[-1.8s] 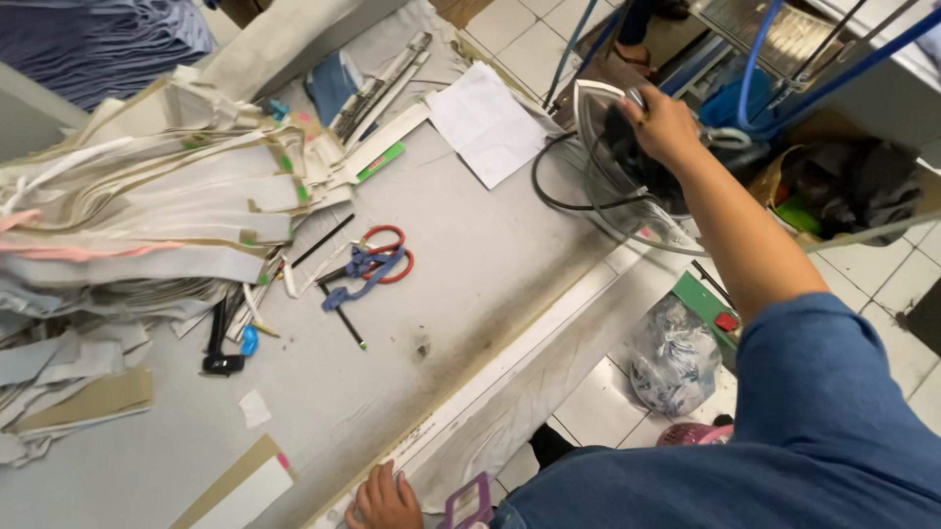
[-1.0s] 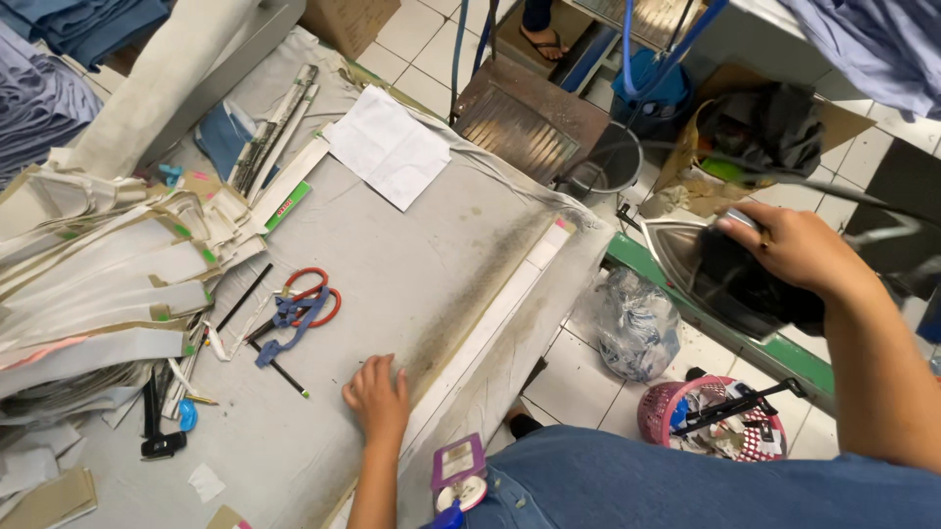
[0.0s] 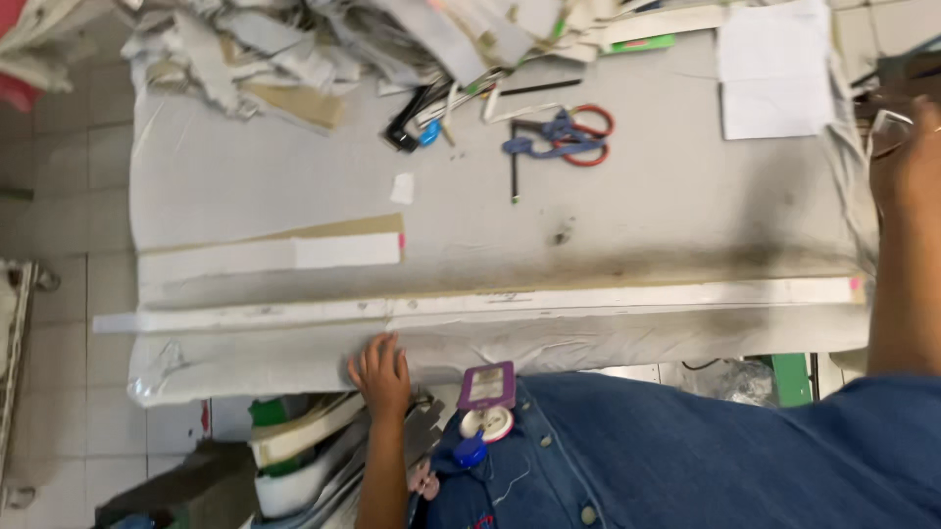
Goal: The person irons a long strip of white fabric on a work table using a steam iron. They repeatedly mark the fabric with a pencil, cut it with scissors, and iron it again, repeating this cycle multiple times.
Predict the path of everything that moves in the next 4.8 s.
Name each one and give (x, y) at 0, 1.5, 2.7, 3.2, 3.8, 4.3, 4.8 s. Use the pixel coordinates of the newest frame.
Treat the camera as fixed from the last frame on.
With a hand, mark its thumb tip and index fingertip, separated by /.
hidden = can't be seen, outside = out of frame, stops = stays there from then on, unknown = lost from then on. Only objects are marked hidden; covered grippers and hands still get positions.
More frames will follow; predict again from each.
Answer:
short yellow pencil: hidden (227, 328) (403, 323) (467, 325) (632, 314) (784, 318) (746, 320)
left hand: (403, 358)/(398, 342) (209, 331)/(210, 317) (360, 321)/(361, 319) (436, 320)/(440, 317) (549, 317)/(569, 307) (704, 320)/(727, 306) (706, 317)/(739, 307)

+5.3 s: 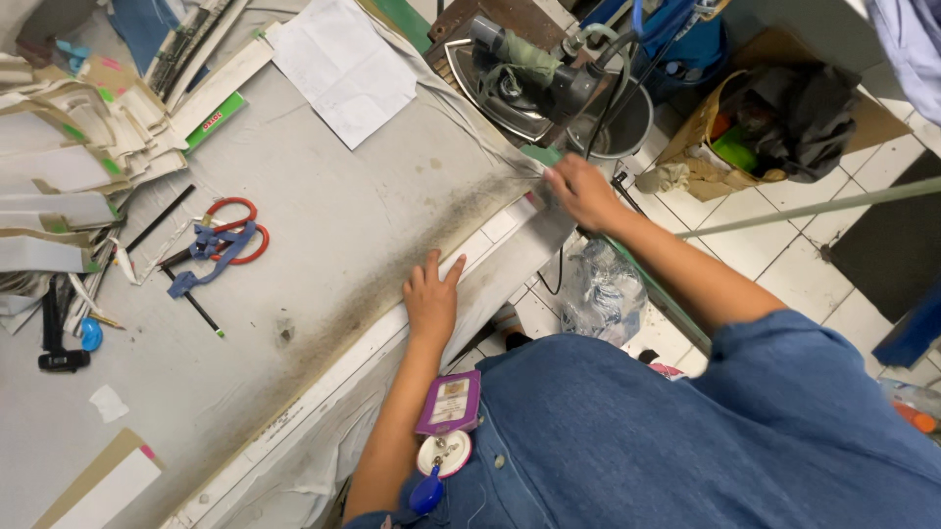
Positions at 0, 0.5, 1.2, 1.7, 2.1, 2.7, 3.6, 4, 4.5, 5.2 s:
short yellow pencil: (437, 309) (412, 335) (544, 211) (562, 203) (529, 205) (511, 217) (347, 365) (338, 369) outside outside
left hand: (447, 289)/(463, 267) (437, 288)/(455, 267) (487, 255)/(500, 235) (485, 260)/(502, 230) (485, 258)/(502, 230) (472, 266)/(482, 250) (323, 406)/(324, 396) (315, 408)/(320, 396) outside outside
right hand: (540, 186)/(552, 195) (402, 351)/(403, 345) (531, 226)/(535, 219) (543, 218)/(542, 216) (515, 218)/(518, 210) (493, 231)/(494, 225) (344, 391)/(341, 382) (338, 389)/(336, 379) outside outside

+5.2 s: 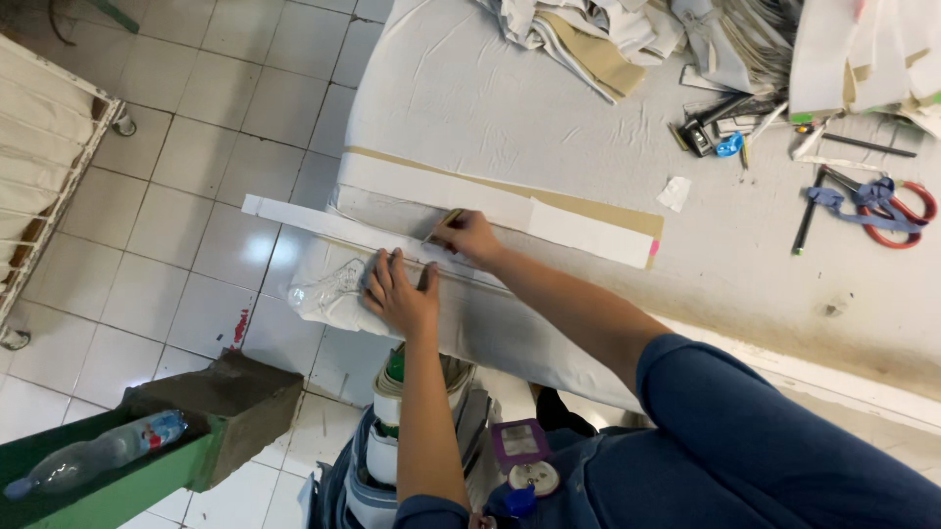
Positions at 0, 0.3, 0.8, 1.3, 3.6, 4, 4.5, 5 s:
steam iron: outside outside outside outside outside (864, 422) (875, 301) (889, 311)
long white paper template strip with holes: (662, 329) (662, 329) (618, 309) (690, 341) (817, 386) (733, 366) (829, 398) (822, 372)
long white and beige fabric strip with pink tags: (698, 348) (698, 348) (694, 347) (756, 354) (697, 335) stops
short yellow pencil: (447, 222) (819, 289) outside outside hidden hidden (877, 322) hidden
left hand: (436, 278)/(399, 262) (416, 265)/(396, 258) (417, 248)/(423, 256) (382, 274)/(407, 275) (580, 325)/(589, 312) (599, 338)/(603, 323) (587, 334)/(596, 320) (590, 332)/(596, 314)
right hand: (433, 235)/(440, 237) (807, 305)/(802, 290) outside outside outside (900, 393)/(898, 376) (829, 347)/(837, 336) (831, 379)/(846, 359)

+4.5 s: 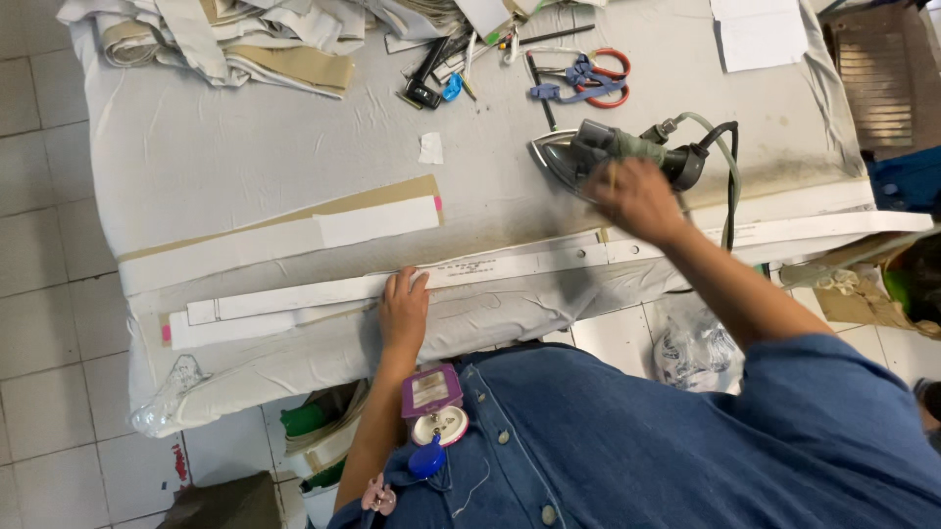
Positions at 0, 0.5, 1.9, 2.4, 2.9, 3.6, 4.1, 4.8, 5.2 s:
steam iron: (606, 159) (616, 161) (483, 260) (483, 260) (426, 270) (336, 294) (342, 287) (309, 292) (362, 282)
long white paper template strip with holes: (606, 253) (591, 238) (614, 233) (604, 237) stops
short yellow pencil: (612, 175) hidden (477, 208) (490, 212) (423, 223) (326, 247) (332, 243) (292, 253) (356, 238)
left hand: (427, 302)/(426, 286) (432, 298)/(428, 280) (395, 302)/(393, 296) (164, 334)/(160, 347) (355, 317)/(348, 297) (299, 326)/(297, 311) (287, 309)/(285, 309) (185, 323)/(167, 338) (217, 313)/(169, 305)
right hand: (594, 211)/(593, 200) (610, 235)/(608, 214) (467, 265)/(475, 241) (481, 260)/(482, 239) (410, 285)/(419, 257) (319, 308)/(328, 281) (320, 304)/(336, 276) (274, 307)/(299, 286) (341, 289)/(358, 269)

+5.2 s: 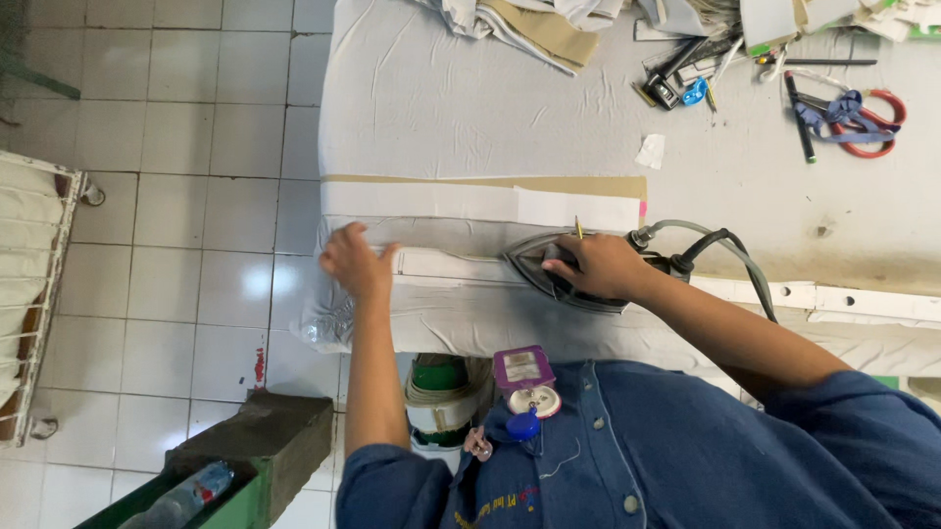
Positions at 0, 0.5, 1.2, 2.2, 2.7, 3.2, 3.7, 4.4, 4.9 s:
steam iron: (568, 272) (469, 266) (369, 268) (799, 357) outside outside hidden hidden hidden
short yellow pencil: (578, 228) (463, 221) (346, 222) (862, 313) (817, 293) (777, 276) (741, 260) hidden hidden
left hand: (395, 256)/(363, 237) (383, 271)/(389, 275) (261, 304)/(275, 289) (570, 287)/(579, 268) unknown
right hand: (552, 275)/(562, 257) (446, 281)/(460, 258) (324, 283)/(345, 253) (811, 308)/(799, 324) outside outside (719, 298)/(715, 283) (504, 278)/(490, 262) (397, 287)/(396, 280)

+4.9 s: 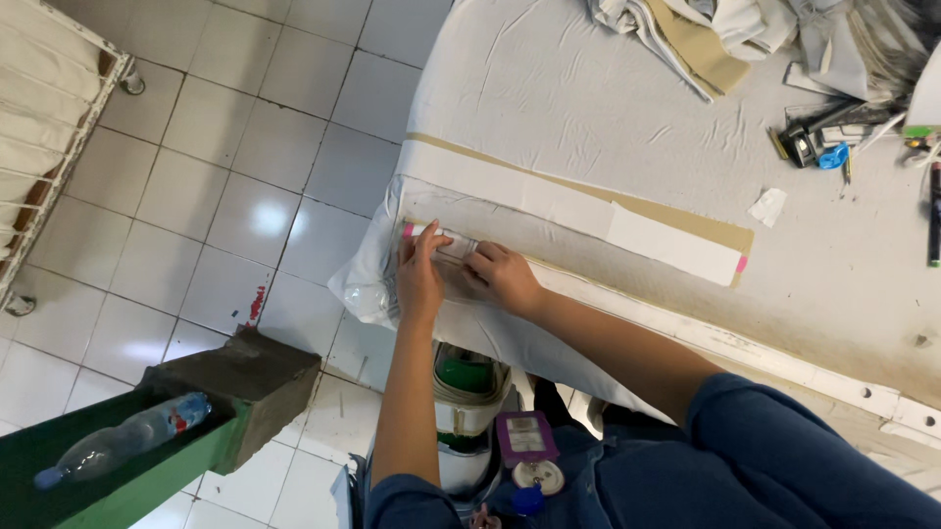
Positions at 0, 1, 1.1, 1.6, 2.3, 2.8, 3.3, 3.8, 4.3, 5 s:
short yellow pencil: hidden (672, 339) (687, 350) (743, 365) (830, 389) (750, 367) (741, 362) (602, 243) (472, 236) (451, 211)
left hand: (428, 263)/(439, 232) (607, 328)/(622, 322) (619, 335)/(636, 328) (616, 328)/(631, 324) (613, 330)/(628, 323) (495, 293)/(467, 270) (488, 288)/(460, 266) (479, 284)/(431, 257) (475, 275)/(427, 252) (457, 260)/(433, 243)
right hand: (468, 281)/(470, 274) (656, 351)/(663, 343) (671, 359)/(678, 352) (762, 388)/(775, 367) (812, 383)/(812, 368) (746, 388)/(730, 371) (739, 388)/(729, 368) (588, 257)/(574, 251) (460, 263)/(476, 259) (445, 237)/(451, 228)

